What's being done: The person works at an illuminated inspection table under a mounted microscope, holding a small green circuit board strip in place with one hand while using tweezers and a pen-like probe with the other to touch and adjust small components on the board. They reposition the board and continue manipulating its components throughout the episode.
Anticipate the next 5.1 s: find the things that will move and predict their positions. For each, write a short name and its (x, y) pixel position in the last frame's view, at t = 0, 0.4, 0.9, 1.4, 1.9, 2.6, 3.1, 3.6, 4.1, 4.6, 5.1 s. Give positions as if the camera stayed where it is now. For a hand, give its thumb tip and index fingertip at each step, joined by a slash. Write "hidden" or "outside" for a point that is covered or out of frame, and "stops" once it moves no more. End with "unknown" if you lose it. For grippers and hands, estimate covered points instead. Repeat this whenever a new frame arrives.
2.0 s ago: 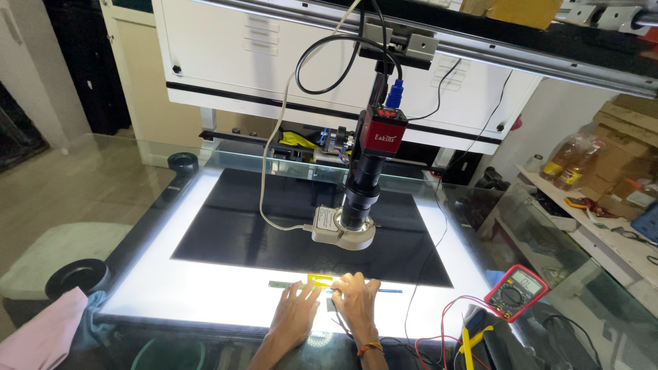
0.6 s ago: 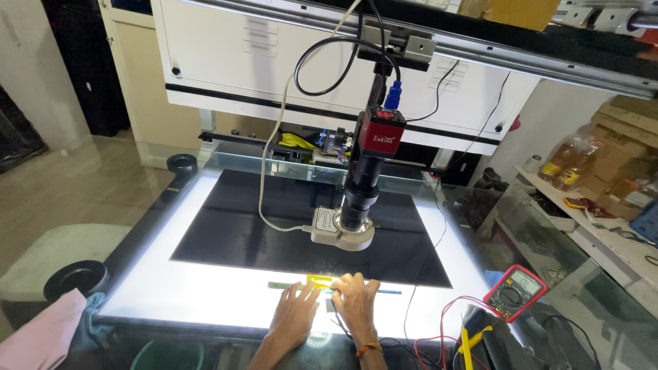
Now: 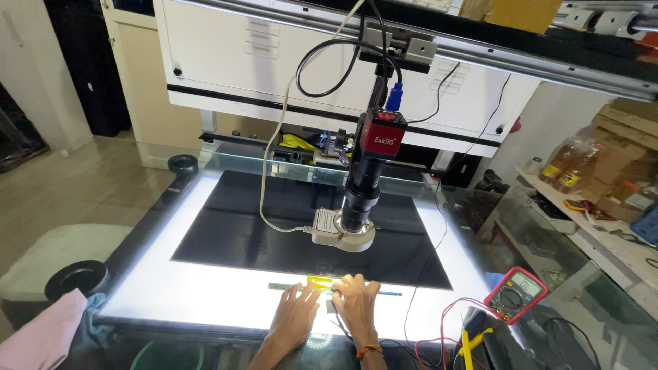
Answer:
blue pen-like probe tool: (383, 293) (383, 292) (382, 293) (383, 293) (384, 294) (397, 263) (392, 294) (413, 289) (397, 292) (374, 292) (370, 294)
right hand: (334, 292)/(334, 290) (335, 292)/(335, 290) (334, 293)/(334, 291) (336, 292)/(335, 290) (338, 289)/(336, 285) (391, 268)/(394, 270) (403, 269)/(397, 264) (400, 273)/(392, 265) (375, 277)/(375, 273) (347, 287)/(349, 285) (346, 289)/(349, 290)

